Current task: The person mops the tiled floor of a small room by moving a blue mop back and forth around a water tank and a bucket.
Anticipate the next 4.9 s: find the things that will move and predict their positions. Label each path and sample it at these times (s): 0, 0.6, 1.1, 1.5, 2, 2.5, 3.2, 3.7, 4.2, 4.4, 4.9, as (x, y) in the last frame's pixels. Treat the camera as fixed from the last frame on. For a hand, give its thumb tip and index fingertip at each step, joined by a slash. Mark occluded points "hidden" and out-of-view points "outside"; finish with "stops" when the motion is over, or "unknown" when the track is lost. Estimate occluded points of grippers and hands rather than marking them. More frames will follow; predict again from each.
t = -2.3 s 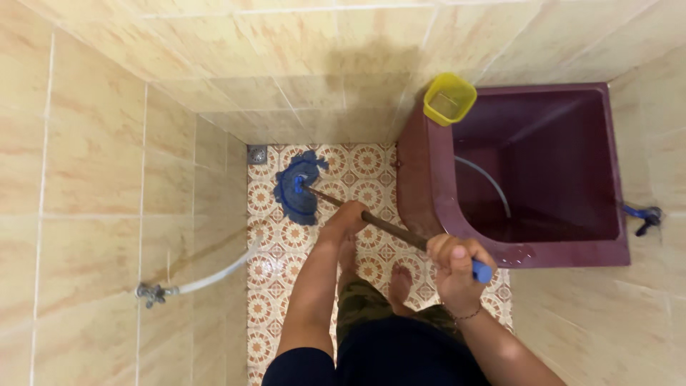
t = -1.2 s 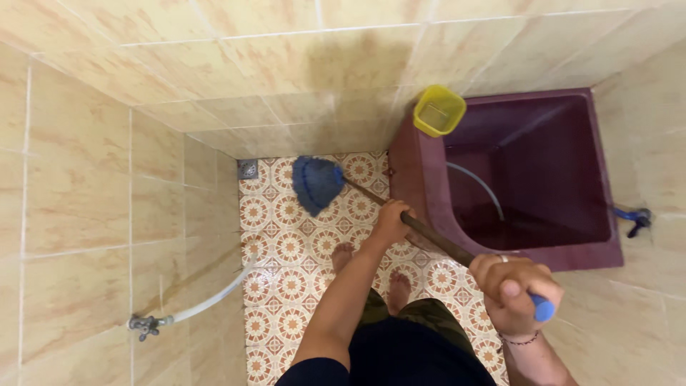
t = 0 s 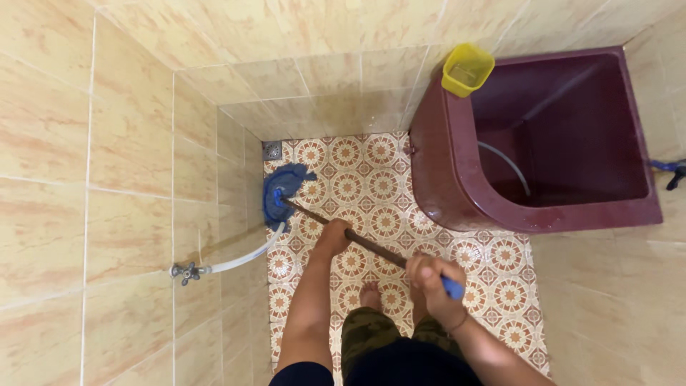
blue mop with brown handle: (358, 239) (416, 275) (486, 300) (463, 308) (367, 317) (369, 345) outside outside outside outside (388, 385)
left hand: (351, 235)/(352, 231) (414, 258)/(416, 258) (477, 272)/(474, 278) (449, 281)/(449, 277) (358, 288)/(361, 284) (366, 311)/(368, 313) (519, 348)/(518, 352) (589, 355)/(579, 353) (548, 363)/(552, 361) (509, 360)/(511, 359) (379, 346)/(381, 347)
right hand: (426, 272)/(428, 291) (506, 376)/outside outside outside outside outside outside outside outside outside outside

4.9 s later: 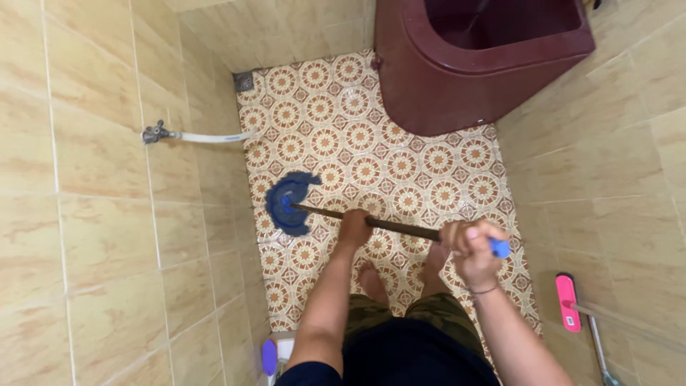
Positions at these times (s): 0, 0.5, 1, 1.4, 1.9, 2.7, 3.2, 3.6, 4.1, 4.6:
blue mop with brown handle: (377, 223) (375, 232) (498, 236) (588, 235) (601, 223) (406, 256) (385, 270) (482, 278) (641, 302) (640, 296)
left hand: (370, 220)/(373, 222) (372, 227)/(374, 231) (478, 231)/(481, 235) (557, 227)/(555, 232) (569, 219)/(571, 222) (396, 243)/(397, 247) (378, 258)/(378, 262) (464, 254)/(463, 261) (592, 274)/(592, 277) (593, 277)/(599, 276)
right hand: (474, 231)/(473, 251) (469, 257)/(471, 276) (673, 292)/(674, 309) outside outside (521, 287)/(523, 300) (489, 307)/(490, 325) (655, 349)/(656, 363) outside outside

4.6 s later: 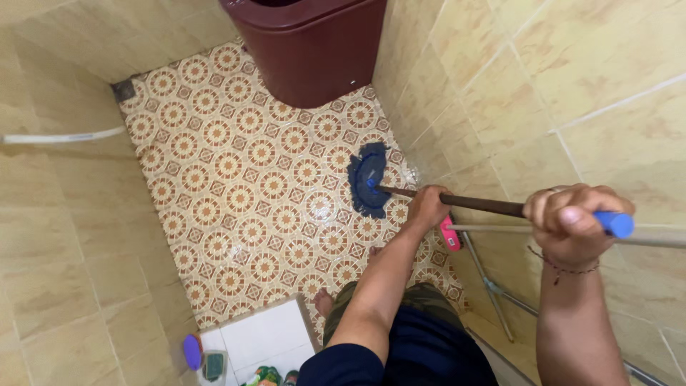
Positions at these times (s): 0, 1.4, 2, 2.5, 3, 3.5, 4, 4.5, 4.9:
blue mop with brown handle: (452, 199) (328, 262) (475, 246) (474, 243) (370, 271) (286, 289) (322, 292) (453, 261) (497, 259)
left hand: (446, 199)/(453, 197) (333, 250)/(338, 252) (473, 224)/(467, 232) (468, 230)/(472, 229) (374, 255)/(380, 254) (293, 278)/(298, 278) (333, 281)/(332, 280) (449, 243)/(450, 247) (491, 238)/(490, 241)
right hand: (565, 214)/(581, 230) (407, 271)/(421, 285) (567, 318)/(587, 333) (581, 292)/(593, 311) (474, 281)/(483, 293) (342, 304)/(357, 316) (400, 300)/(414, 317) (609, 293)/(622, 315) (588, 321)/(611, 341)

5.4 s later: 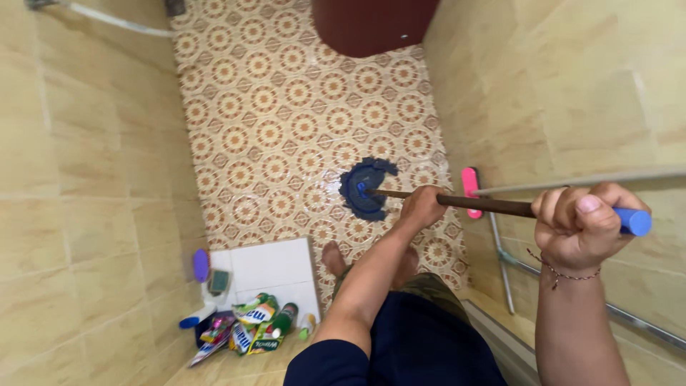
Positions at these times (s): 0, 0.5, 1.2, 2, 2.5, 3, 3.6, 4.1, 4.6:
blue mop with brown handle: (449, 200) (321, 209) (326, 209) (482, 148) (457, 123) (332, 136) (275, 149) (365, 102) (462, 69)
left hand: (445, 202)/(446, 204) (325, 211)/(328, 211) (331, 208)/(334, 210) (482, 152)/(477, 156) (456, 140)/(454, 144) (341, 149)/(342, 154) (289, 159)/(289, 164) (384, 115)/(379, 119) (470, 100)/(450, 106)
right hand: (588, 201)/(595, 228) (389, 214)/(400, 228) (395, 205)/(406, 227) (508, 153)/(535, 170) (575, 72)/(583, 107) (401, 92)/(415, 118) (321, 127)/(331, 155) (445, 51)/(450, 93) (528, 20)/(533, 56)

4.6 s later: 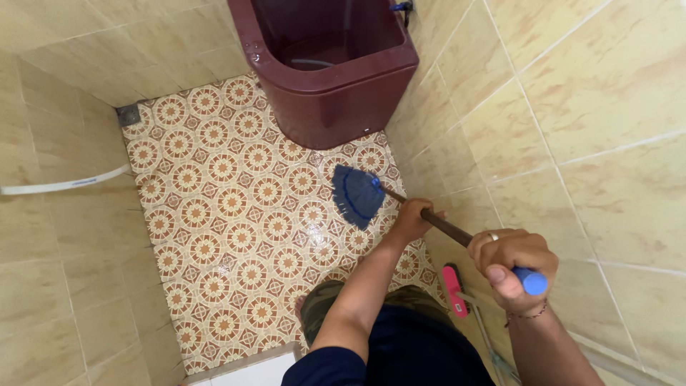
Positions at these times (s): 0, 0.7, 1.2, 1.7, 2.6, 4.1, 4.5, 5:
blue mop with brown handle: (433, 219) (407, 199) (309, 222) (250, 232) (360, 172) (253, 186) (228, 192) (256, 147)
left hand: (445, 215)/(425, 220) (408, 211)/(406, 207) (325, 229)/(324, 225) (258, 245)/(254, 219) (385, 194)/(364, 167) (268, 197)/(265, 187) (244, 205)/(237, 188) (290, 154)/(289, 161)
right hand: (495, 269)/(505, 279) (506, 191)/(508, 210) (372, 218)/(382, 235) (314, 231)/(318, 252) (441, 157)/(452, 176) (305, 178)/(314, 194) (256, 190)/(262, 208) (263, 117)/(288, 138)

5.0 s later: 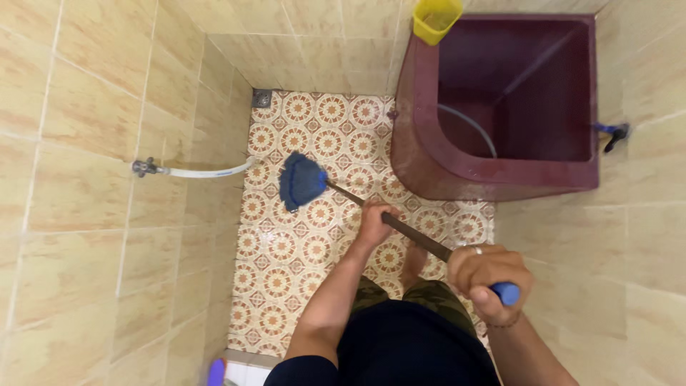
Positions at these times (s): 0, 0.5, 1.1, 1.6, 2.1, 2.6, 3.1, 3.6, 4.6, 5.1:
blue mop with brown handle: (392, 221) (469, 197) (373, 159) (340, 146) (381, 169) (413, 210) (364, 183) (354, 180) (402, 276) (391, 213)
left hand: (400, 211)/(396, 216) (454, 208)/(460, 204) (369, 172)/(371, 173) (341, 162)/(338, 163) (383, 187)/(378, 188) (419, 201)/(405, 213) (369, 188)/(363, 190) (367, 181)/(363, 172) (411, 257)/(406, 263) (397, 205)/(395, 205)
right hand: (481, 287)/(479, 295) (609, 236)/(607, 248) (435, 178)/(436, 195) (387, 162)/(390, 175) (426, 212)/(438, 212) (471, 286)/(490, 284) (392, 235)/(403, 243) (372, 224)/(381, 239) outside (388, 296)/(401, 306)

